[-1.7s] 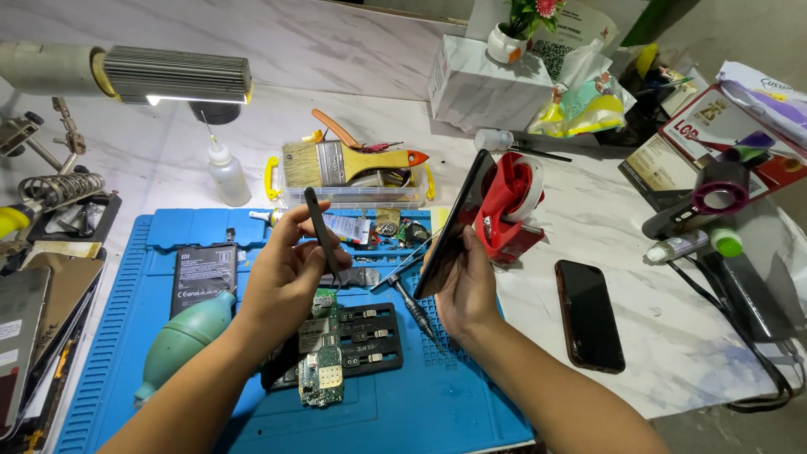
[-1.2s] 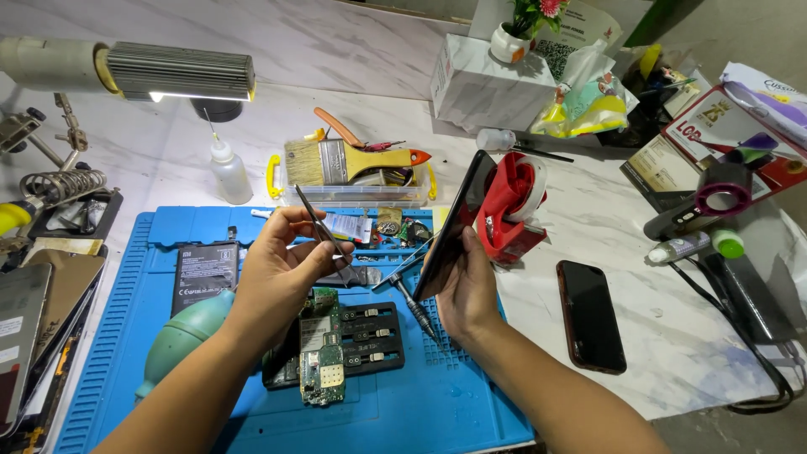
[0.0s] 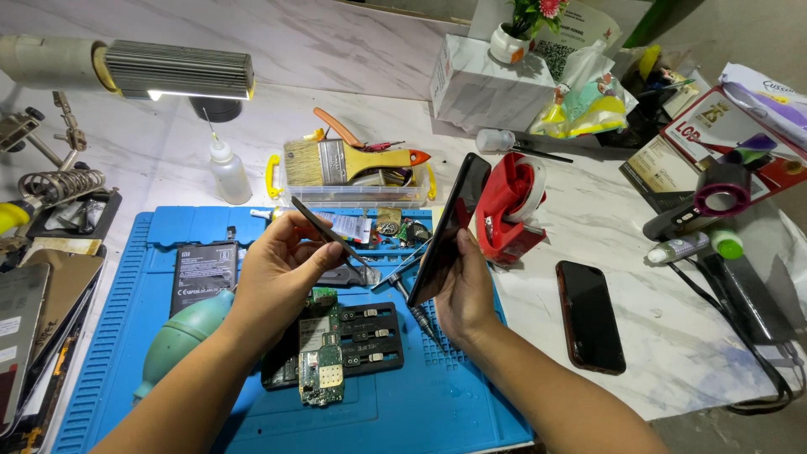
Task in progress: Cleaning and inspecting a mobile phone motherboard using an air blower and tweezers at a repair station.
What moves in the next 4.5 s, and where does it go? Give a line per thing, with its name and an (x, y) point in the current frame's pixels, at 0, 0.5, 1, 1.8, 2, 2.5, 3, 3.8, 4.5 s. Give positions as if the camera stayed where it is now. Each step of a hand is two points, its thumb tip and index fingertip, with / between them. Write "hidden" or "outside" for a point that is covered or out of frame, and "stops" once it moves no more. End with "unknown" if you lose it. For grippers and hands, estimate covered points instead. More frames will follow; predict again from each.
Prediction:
black smartphone: (450, 230) (450, 227) (489, 208) (499, 204) (499, 204) (499, 203) (498, 203) (546, 176) (669, 68)
curved-tip tweezers: (329, 232) (327, 232) (326, 232) (327, 232) (327, 232) (326, 231) (323, 230) (316, 230) (297, 222)
left hand: (340, 246)/(332, 224) (337, 248)/(328, 222) (335, 248)/(327, 223) (337, 245)/(328, 223) (337, 244)/(328, 222) (337, 245)/(328, 223) (336, 243)/(328, 219) (330, 242)/(319, 218) (307, 235)/(294, 214)
right hand: (464, 234)/(451, 238) (465, 233)/(450, 238) (501, 216)/(473, 222) (512, 215)/(481, 215) (510, 215)/(481, 215) (510, 213)/(482, 215) (513, 209)/(485, 213) (547, 183)/(554, 183) (651, 89)/(668, 81)

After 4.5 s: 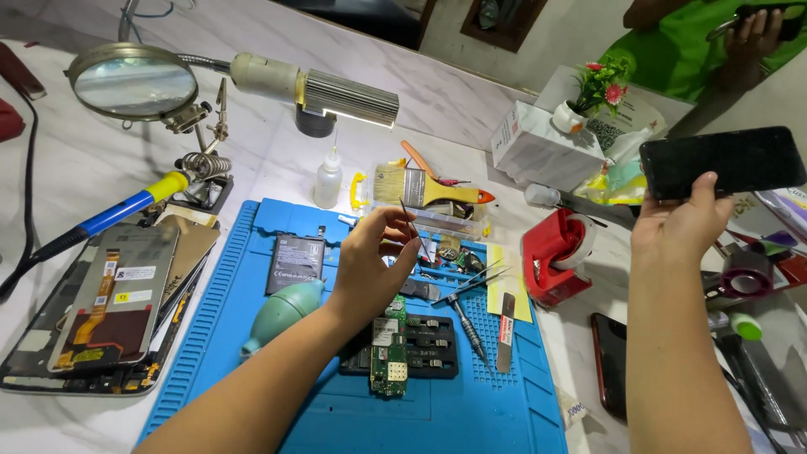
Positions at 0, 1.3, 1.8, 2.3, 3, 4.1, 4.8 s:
black smartphone: (723, 163) (704, 171) (736, 149) (703, 164) (715, 161) (713, 150) (677, 103)
right hand: (706, 176)/(719, 172) (702, 177)/(683, 175) (720, 169)/(731, 168) (723, 175)/(711, 164) (728, 174)/(704, 161) (727, 165)/(693, 157) (695, 127)/(674, 114)

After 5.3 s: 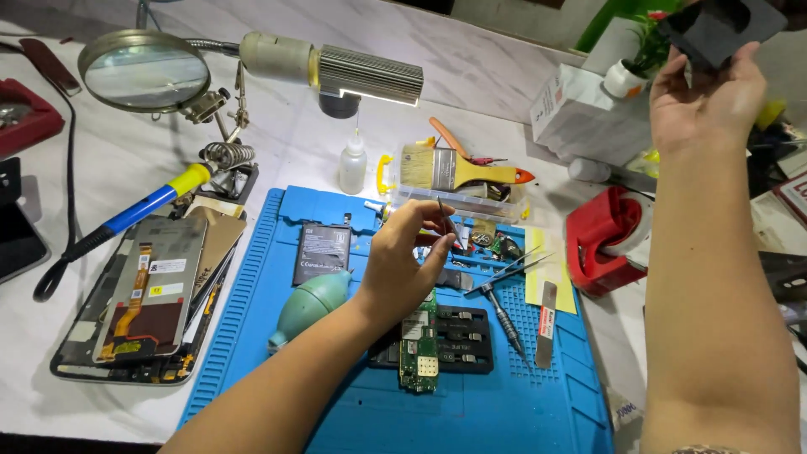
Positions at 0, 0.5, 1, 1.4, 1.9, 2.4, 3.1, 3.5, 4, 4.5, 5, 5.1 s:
curved-tip tweezers: (448, 227) (449, 220) (436, 205) (422, 200) (433, 205) (443, 214) (458, 228) (461, 242) (457, 263) (443, 307) (443, 325) (445, 322)
long straight silver tweezers: (504, 274) (504, 274) (504, 274) (498, 281) (589, 262) (565, 284) (570, 270) (558, 262) (529, 320) (504, 355) (499, 362) (500, 362)
left hand: (453, 237)/(450, 218) (454, 235)/(448, 213) (450, 221)/(431, 197) (443, 214)/(424, 197) (442, 215)/(436, 194) (457, 228)/(446, 206) (470, 244)/(457, 224) (475, 254)/(459, 245) (471, 269)/(438, 263) (449, 336)/(427, 306) (451, 356)/(430, 313) (456, 348)/(432, 311)
right hand: (750, 53)/(713, 31) (739, 71)/(723, 55) (545, 286)/(524, 261) (518, 272)/(512, 265) (553, 259)/(564, 249) (523, 284)/(526, 272) (542, 281)/(530, 272) (537, 274)/(538, 262) (493, 341)/(499, 320) (463, 378)/(467, 359) (459, 382)/(465, 367) (461, 382)/(467, 368)

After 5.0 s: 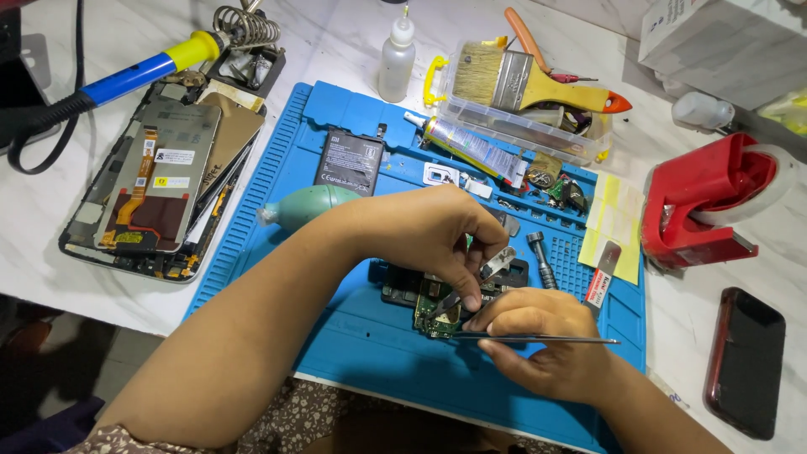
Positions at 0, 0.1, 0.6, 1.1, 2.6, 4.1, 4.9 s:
curved-tip tweezers: (473, 281) (475, 279) (431, 195) (468, 219) (428, 193) stops
long straight silver tweezers: (536, 338) (537, 338) (583, 223) (566, 218) (580, 234) stops
green rubber air blower: (311, 204) (311, 204) (311, 204) (311, 204) (516, 340) (481, 384) (491, 397)
left hand: (475, 315)/(458, 261) (483, 308)/(462, 259) (499, 170)/(467, 200) (479, 233)/(482, 208) (473, 395)/(511, 309) (454, 411)/(482, 359) (463, 409)/(485, 365)
right hand: (479, 347)/(490, 332) (482, 347)/(493, 333) (580, 246)/(589, 235) (568, 241)/(583, 215) (482, 382)/(556, 330) (463, 400)/(488, 342) (485, 419)/(502, 380)

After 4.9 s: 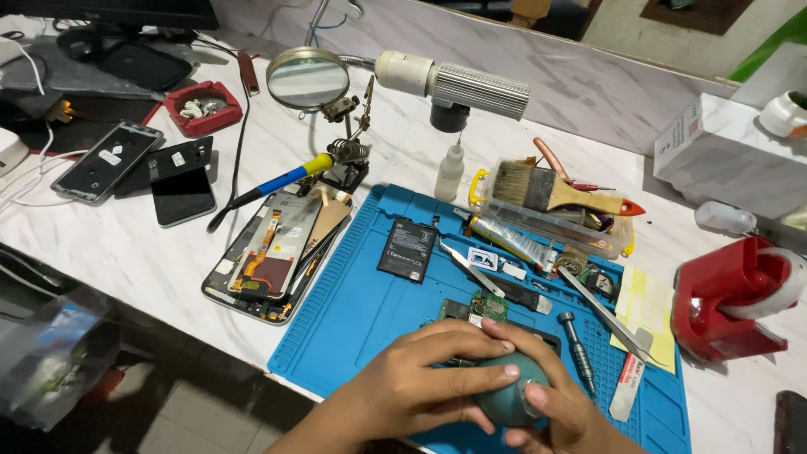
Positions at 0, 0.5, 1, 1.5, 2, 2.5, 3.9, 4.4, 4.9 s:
green rubber air blower: (512, 390) (513, 395) (483, 415) (406, 335) (418, 329) (408, 330) (457, 342) (454, 345) (413, 357)
left hand: (494, 416)/(509, 371) (494, 419)/(511, 377) (470, 417)/(485, 394) (441, 388)/(399, 300) (456, 386)/(408, 295) (443, 363)/(438, 288) (491, 401)/(476, 342) (491, 414)/(476, 338) (413, 361)/(422, 319)
right hand: (511, 429)/(521, 381) (508, 434)/(520, 388) outside/(514, 358) outside (788, 442)/outside outside outside outside outside

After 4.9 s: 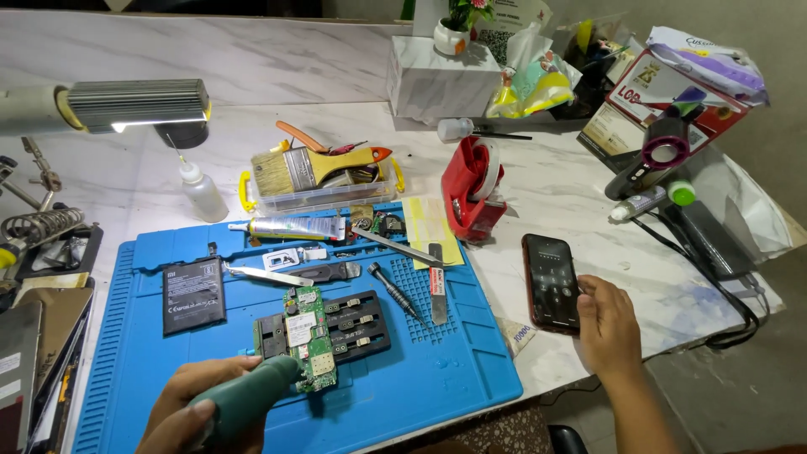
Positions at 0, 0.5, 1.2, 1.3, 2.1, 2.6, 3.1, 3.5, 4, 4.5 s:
green rubber air blower: (246, 396) (261, 383) (290, 374) (283, 376) (277, 397) (285, 383) (277, 399) (293, 372) (277, 395) (267, 389)
smartphone in dark red case: (552, 284) (552, 284) (552, 284) (552, 284) (547, 279) (561, 287) (568, 284) (554, 281) (567, 247) (557, 247)
left hand: (230, 406)/(224, 359) (289, 412)/(232, 371) (316, 414)/(285, 357) (294, 412)/(275, 352) (270, 395)/(281, 353) (309, 393)/(302, 352) (292, 410)/(283, 368) (304, 385)/(297, 331) (305, 434)/(271, 355) (306, 435)/(263, 349)
right hand: (587, 295)/(580, 280) (584, 297)/(575, 284) (571, 298)/(555, 273) (570, 295)/(553, 270) (527, 294)/(560, 250) (551, 308)/(581, 245) (596, 251)/(585, 269) (591, 246)/(573, 259) (606, 258)/(569, 239) (582, 260)/(575, 235)

